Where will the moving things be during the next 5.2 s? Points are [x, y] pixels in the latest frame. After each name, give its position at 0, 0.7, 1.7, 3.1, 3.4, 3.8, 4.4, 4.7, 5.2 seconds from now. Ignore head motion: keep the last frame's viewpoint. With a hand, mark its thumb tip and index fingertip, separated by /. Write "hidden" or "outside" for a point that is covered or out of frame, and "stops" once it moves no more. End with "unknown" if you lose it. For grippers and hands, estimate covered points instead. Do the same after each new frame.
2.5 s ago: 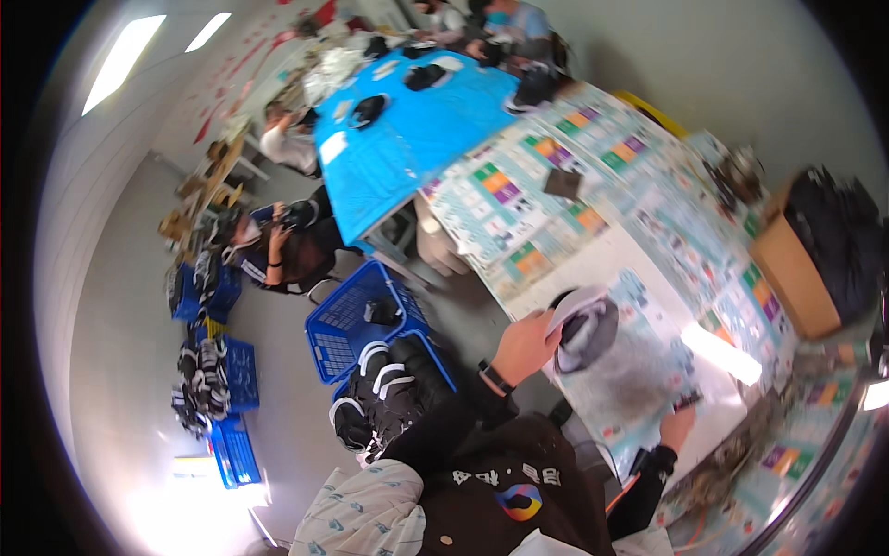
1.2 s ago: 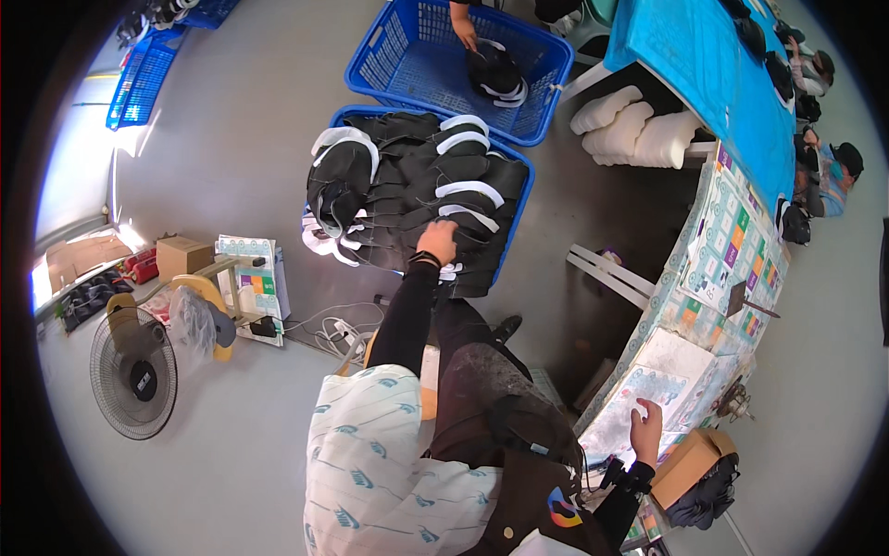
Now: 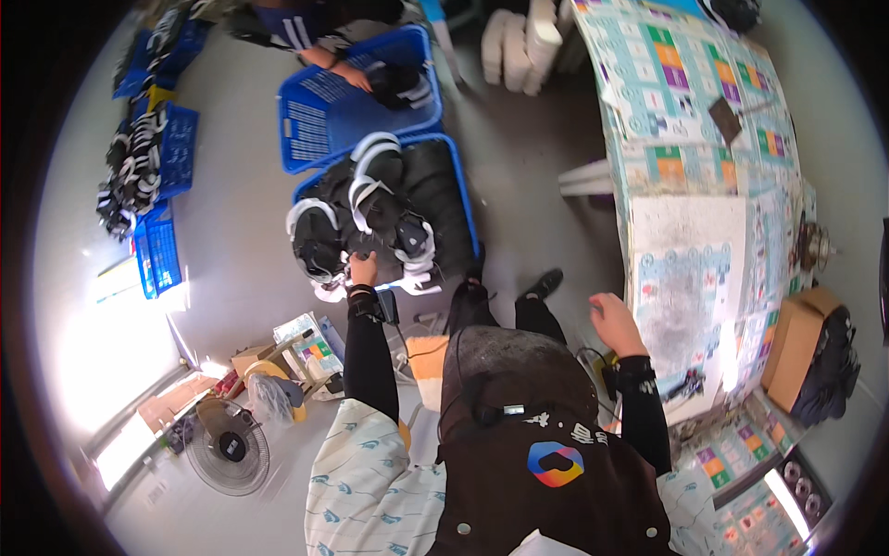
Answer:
black shoe upper with white lining: [393, 225] [423, 238] stops
black shoe upper with white lining: [389, 220] [417, 234] stops
left hand: [372, 247]/[358, 247] [473, 343]/[465, 341] [462, 313]/[460, 311] [530, 290]/[527, 285] [493, 265]/[489, 258] [507, 280]/[506, 277] [509, 283]/[510, 280] [532, 292]/[535, 287] [523, 313]/[530, 312]
right hand: [594, 309]/[594, 298] [554, 371]/[558, 375] [538, 351]/[538, 354] [602, 337]/[605, 340] [591, 341]/[594, 342] [589, 339]/[590, 337] [588, 464]/[593, 461] [581, 491]/[588, 491] unknown

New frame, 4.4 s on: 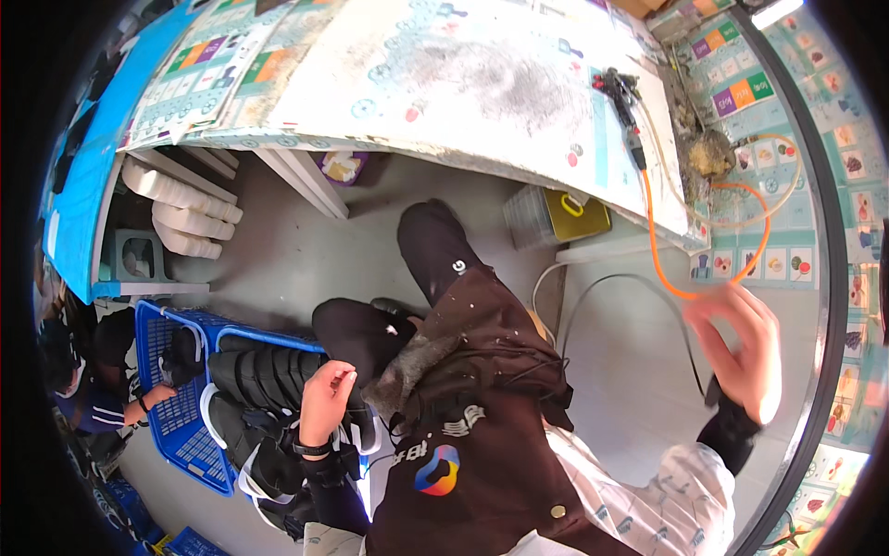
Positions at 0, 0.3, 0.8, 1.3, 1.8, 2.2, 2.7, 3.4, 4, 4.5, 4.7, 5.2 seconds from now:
black shoe upper with white lining: [289, 451] [289, 451] [289, 451] [289, 451] [289, 451] [289, 451] [289, 451] [289, 451] [289, 451] [289, 451] [292, 451] [253, 427]
left hand: [352, 373]/[349, 368] [355, 347]/[350, 340] [278, 418]/[272, 406] [567, 354]/[590, 296] [792, 342]/[806, 313] [813, 326]/[825, 298] [834, 305]/[846, 279] unknown

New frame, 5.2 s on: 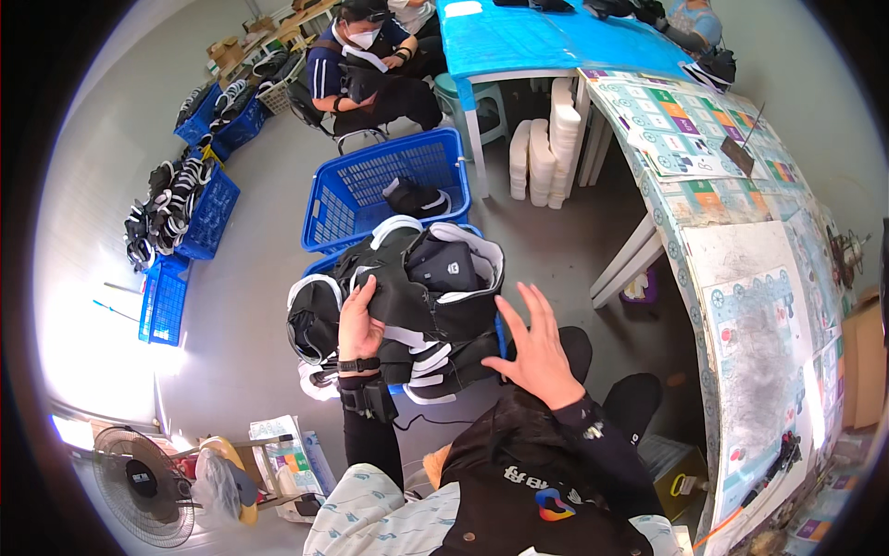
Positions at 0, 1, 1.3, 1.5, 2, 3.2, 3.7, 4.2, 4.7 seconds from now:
black shoe upper with white lining: [438, 278] [522, 263] [629, 262] [584, 288] [581, 270] [550, 372] [553, 380] [594, 388] [745, 305]
black shoe upper with white lining: [417, 297] [412, 319] [382, 325] [369, 320] [422, 317] [422, 317] [422, 317] [422, 317] hidden
left hand: [369, 275]/[379, 270] [379, 324]/[395, 325] [393, 346]/[390, 345] [372, 339]/[368, 340] [564, 285]/[560, 282] [564, 325]/[563, 314] [569, 321]/[569, 332] [584, 336]/[599, 307] [815, 326]/[804, 267]
right hand: [492, 354]/[507, 292] [552, 295]/[560, 291] [665, 321]/[651, 312] [657, 345]/[638, 333] [667, 350]/[683, 316] [604, 344]/[607, 341] [610, 349]/[602, 351] [652, 371]/[660, 337] [762, 371]/[769, 361]

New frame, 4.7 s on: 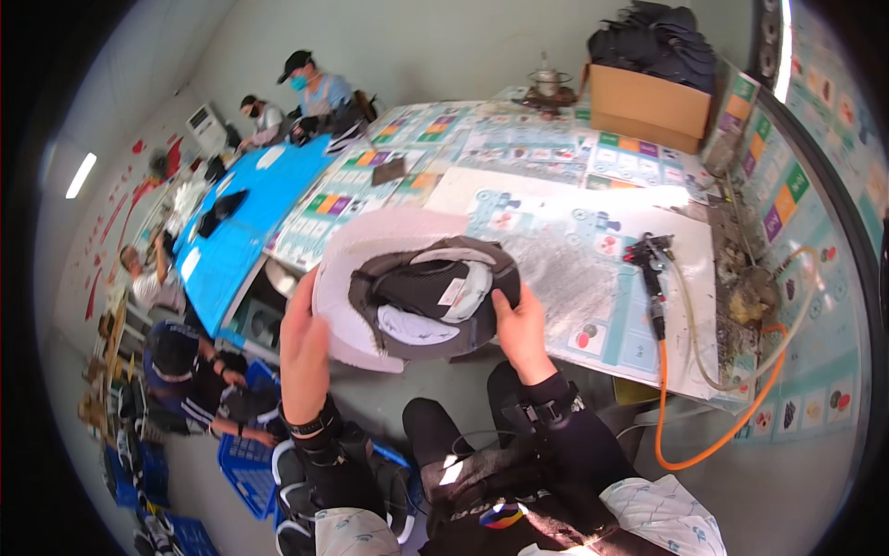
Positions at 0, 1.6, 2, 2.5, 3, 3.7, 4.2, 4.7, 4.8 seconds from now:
black and red spray gun with orange hose: [649, 261] [539, 286] [538, 278] [526, 291] [518, 302] [545, 285] [537, 295] [540, 294] [549, 287]
black shoe upper with white lining: [414, 289] [513, 247] [505, 251] [497, 264] [500, 260] [514, 240] [509, 244] stops
left hand: [329, 307]/[338, 262] [502, 221]/[497, 209] [488, 234]/[487, 219] [477, 250]/[475, 234] [478, 247]/[480, 229] [508, 212]/[498, 203] [502, 219]/[491, 210] [500, 222]/[491, 216] unknown
right hand: [498, 287]/[500, 272] [546, 302]/[547, 299] [540, 295]/[538, 292] [530, 314]/[530, 310] [527, 321]/[528, 321] [555, 298]/[551, 295] [539, 313]/[540, 298] [542, 310]/[543, 300] [554, 300]/[551, 293]

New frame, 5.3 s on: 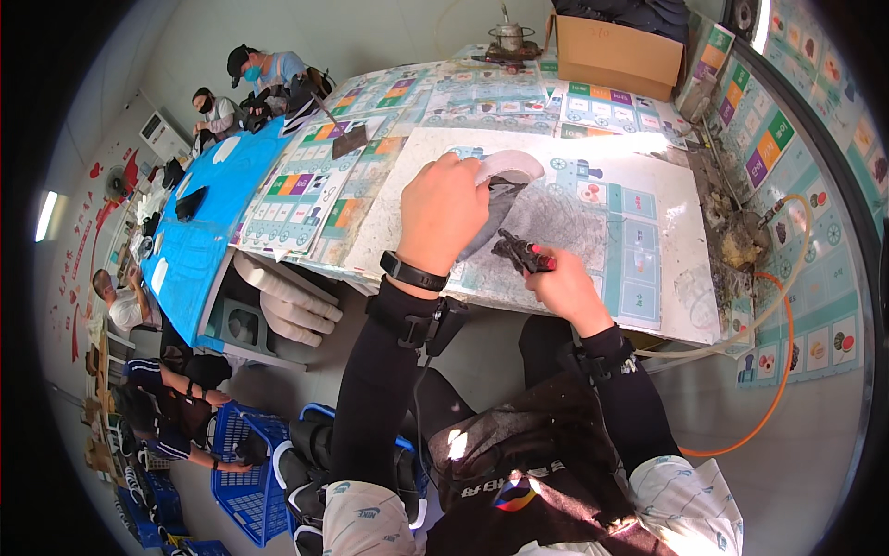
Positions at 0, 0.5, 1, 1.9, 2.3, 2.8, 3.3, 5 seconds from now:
black and red spray gun with orange hose: [524, 254] [615, 217] [648, 224] stops
black shoe upper with white lining: [497, 200] [456, 197] [178, 247] hidden hidden hidden hidden hidden
black shoe upper with white lining: hidden hidden hidden [331, 504] [313, 501] [356, 450] [403, 435] [409, 390]
left hand: [484, 178]/[474, 170] [429, 181]/[409, 199] [189, 298]/[202, 297] [352, 506]/[338, 519] [321, 509]/[325, 507] [338, 424]/[343, 411] [382, 432]/[376, 426] outside/[413, 554]
right hand: [534, 272]/[531, 258] [615, 234]/[613, 215] [589, 256]/[587, 232] [449, 352]/[433, 341] [431, 398]/[418, 391] [388, 424]/[337, 423] [418, 406]/[409, 398] [454, 322]/[445, 301]

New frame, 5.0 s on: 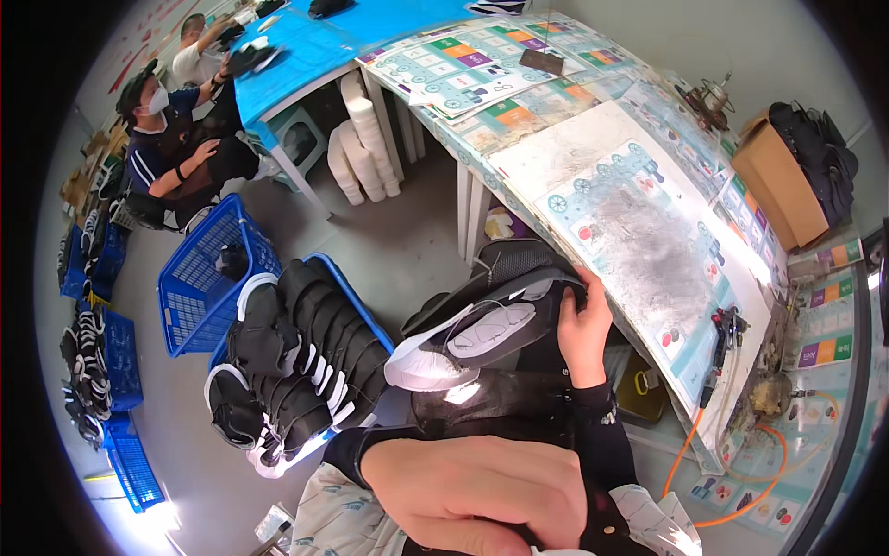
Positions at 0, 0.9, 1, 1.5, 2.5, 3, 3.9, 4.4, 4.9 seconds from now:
black and red spray gun with orange hose: [726, 331] [726, 331] [726, 331] [725, 322] [652, 264] [655, 261] [657, 260] [653, 260] [669, 268]
black shoe upper with white lining: [483, 317] [512, 289] [539, 269] [673, 186] [687, 214] stops
left hand: outside/[550, 535] [408, 312]/[380, 241] [482, 326]/[434, 207] [673, 146]/[688, 142] [702, 186]/[701, 178] [697, 190]/[698, 182] [675, 187]/[683, 174] [686, 181]/[689, 170] [693, 185]/[695, 174]
right hand: [575, 288]/[581, 265] [601, 282]/[613, 258] [609, 274]/[625, 251] [715, 333]/[735, 330] [657, 283]/[652, 279] [656, 280]/[652, 274] [652, 280]/[653, 276] [654, 281]/[651, 270] [676, 287]/[675, 280]

